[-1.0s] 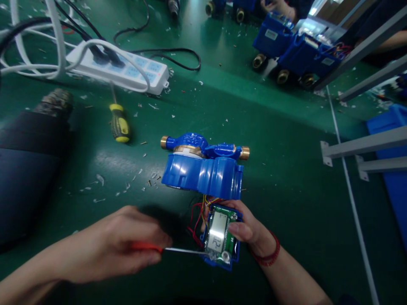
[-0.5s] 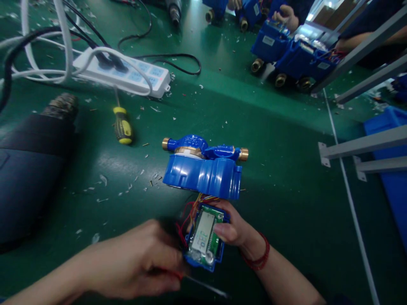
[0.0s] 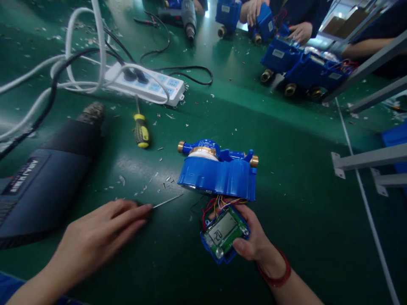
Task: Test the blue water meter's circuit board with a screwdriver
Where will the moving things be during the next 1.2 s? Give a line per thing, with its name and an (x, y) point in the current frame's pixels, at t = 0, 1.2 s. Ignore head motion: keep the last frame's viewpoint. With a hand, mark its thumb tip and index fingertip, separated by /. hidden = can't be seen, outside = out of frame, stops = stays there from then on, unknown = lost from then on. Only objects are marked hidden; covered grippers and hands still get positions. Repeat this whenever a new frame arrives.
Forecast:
circuit board with LCD in blue housing: (225, 234) (215, 234)
left hand: (142, 230)/(152, 211) (180, 253)/(186, 252)
right hand: (235, 250)/(225, 212) (215, 249)/(220, 212)

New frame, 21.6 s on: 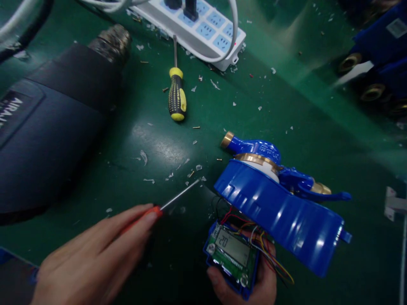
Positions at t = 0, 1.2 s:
red-handled screwdriver: (153, 213) (184, 190)
circuit board with LCD in blue housing: (232, 257) (233, 269)
left hand: (140, 242)/(156, 217) (218, 233)/(215, 235)
right hand: (213, 263)/(243, 236) (199, 276)/(239, 242)

